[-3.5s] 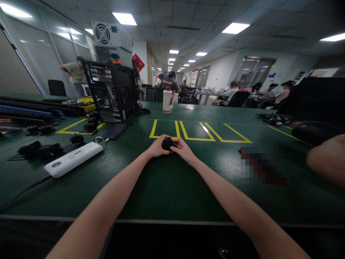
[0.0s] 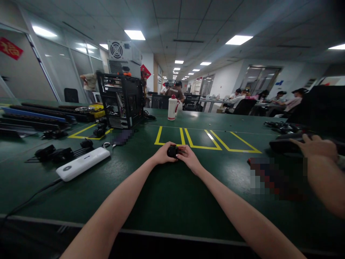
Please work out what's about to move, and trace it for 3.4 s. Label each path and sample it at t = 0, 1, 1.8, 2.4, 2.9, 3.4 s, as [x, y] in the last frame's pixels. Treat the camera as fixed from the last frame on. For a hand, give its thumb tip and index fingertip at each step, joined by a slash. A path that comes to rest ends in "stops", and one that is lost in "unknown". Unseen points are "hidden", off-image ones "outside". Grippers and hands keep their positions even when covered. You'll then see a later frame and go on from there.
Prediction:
black computer mouse: [172, 151] [172, 152] [172, 152] [172, 150] [171, 149] [143, 189]
black mouse cover: hidden hidden [179, 153] [181, 155] [193, 154] [213, 186]
left hand: [176, 161]/[176, 147] [176, 161]/[176, 147] [177, 161]/[177, 147] [177, 156]/[176, 146] [175, 155]/[172, 142] [147, 200]/[153, 176]
right hand: [178, 156]/[178, 149] [178, 155]/[178, 148] [178, 159]/[179, 150] [179, 157]/[178, 150] [191, 155]/[189, 153] [216, 186]/[209, 182]

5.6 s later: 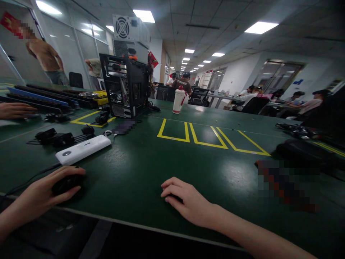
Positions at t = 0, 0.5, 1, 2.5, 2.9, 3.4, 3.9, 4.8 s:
black computer mouse: [67, 184] [174, 149] [178, 146] stops
black mouse cover: [176, 198] [182, 149] hidden hidden hidden hidden hidden hidden
left hand: [84, 185]/[90, 172] [177, 156]/[178, 147] [180, 152]/[183, 144] [183, 152]/[186, 137] [183, 152]/[186, 138] [184, 152]/[186, 138] stops
right hand: [169, 200]/[162, 199] [181, 154]/[179, 146] [186, 148]/[184, 141] [185, 145]/[184, 139] [185, 143]/[183, 141] stops

